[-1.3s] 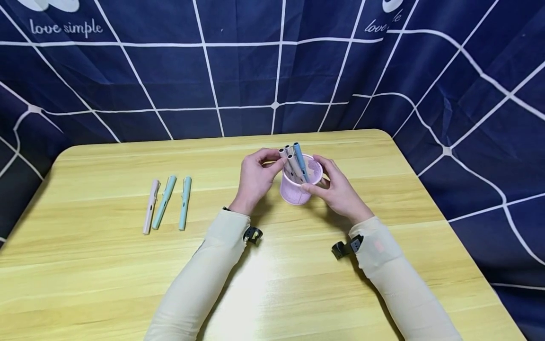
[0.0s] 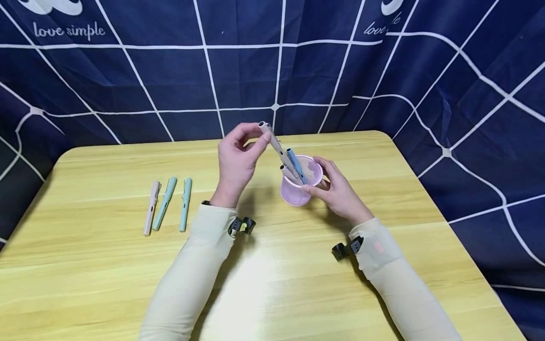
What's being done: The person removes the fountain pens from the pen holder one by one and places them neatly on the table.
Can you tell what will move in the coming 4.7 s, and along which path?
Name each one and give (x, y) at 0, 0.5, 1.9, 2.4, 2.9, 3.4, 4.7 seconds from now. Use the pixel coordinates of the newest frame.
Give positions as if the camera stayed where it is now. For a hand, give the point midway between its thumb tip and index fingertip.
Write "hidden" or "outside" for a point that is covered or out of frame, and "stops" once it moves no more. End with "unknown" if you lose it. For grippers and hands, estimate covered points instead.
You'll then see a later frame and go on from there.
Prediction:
pale pink fountain pen: (282, 153) (253, 148) (210, 199) (210, 201) stops
left hand: (273, 130) (249, 127) (213, 175) (216, 180) stops

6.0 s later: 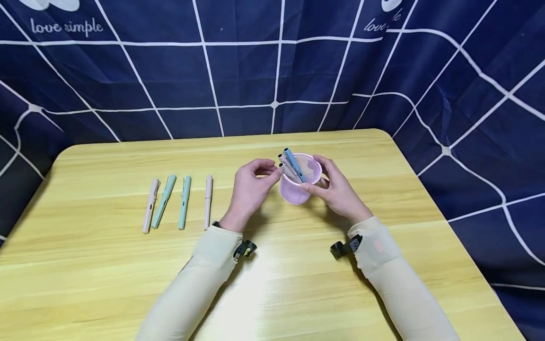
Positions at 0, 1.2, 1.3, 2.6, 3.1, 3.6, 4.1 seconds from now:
pale pink fountain pen: (289, 173) (291, 171) (291, 170) (268, 160) (251, 175) (235, 186) (227, 198)
left hand: (287, 167) (293, 161) (293, 159) (262, 132) (252, 145) (238, 157) (232, 171)

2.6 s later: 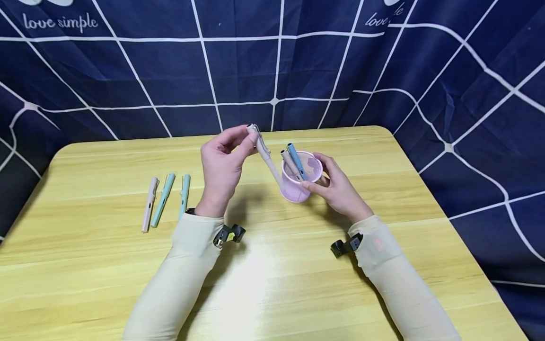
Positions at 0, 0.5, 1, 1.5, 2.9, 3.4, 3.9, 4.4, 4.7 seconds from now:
pale pink fountain pen: (267, 159) (250, 174) (234, 185) (226, 196) (226, 204) (226, 205) (226, 206) (223, 202) (223, 202)
left hand: (261, 130) (251, 144) (237, 155) (232, 170) (232, 184) (231, 184) (235, 186) (233, 184) (241, 172)

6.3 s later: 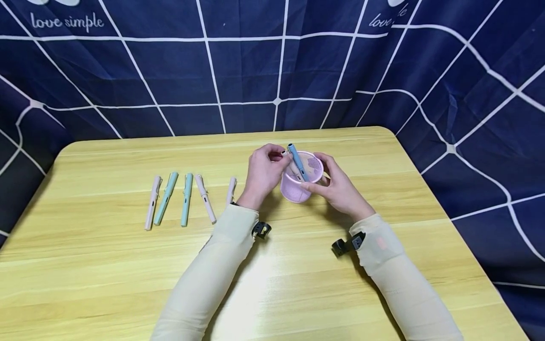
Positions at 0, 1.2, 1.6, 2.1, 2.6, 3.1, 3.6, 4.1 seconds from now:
pale pink fountain pen: (294, 168) (291, 164) (290, 156) (270, 161) (252, 189) (247, 201) stops
left hand: (296, 154) (294, 149) (287, 132) (267, 129) (257, 159) (256, 175) (256, 175) (256, 180)

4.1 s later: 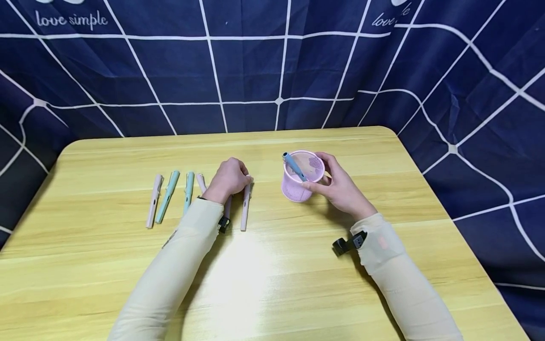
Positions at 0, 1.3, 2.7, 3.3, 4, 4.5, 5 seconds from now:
blue fountain pen: (295, 167) (295, 167) (295, 167) (297, 168) (297, 159) (283, 161) (266, 191)
left hand: (257, 179) (258, 171) (294, 152) (298, 157) (296, 141) (284, 124) (276, 161)

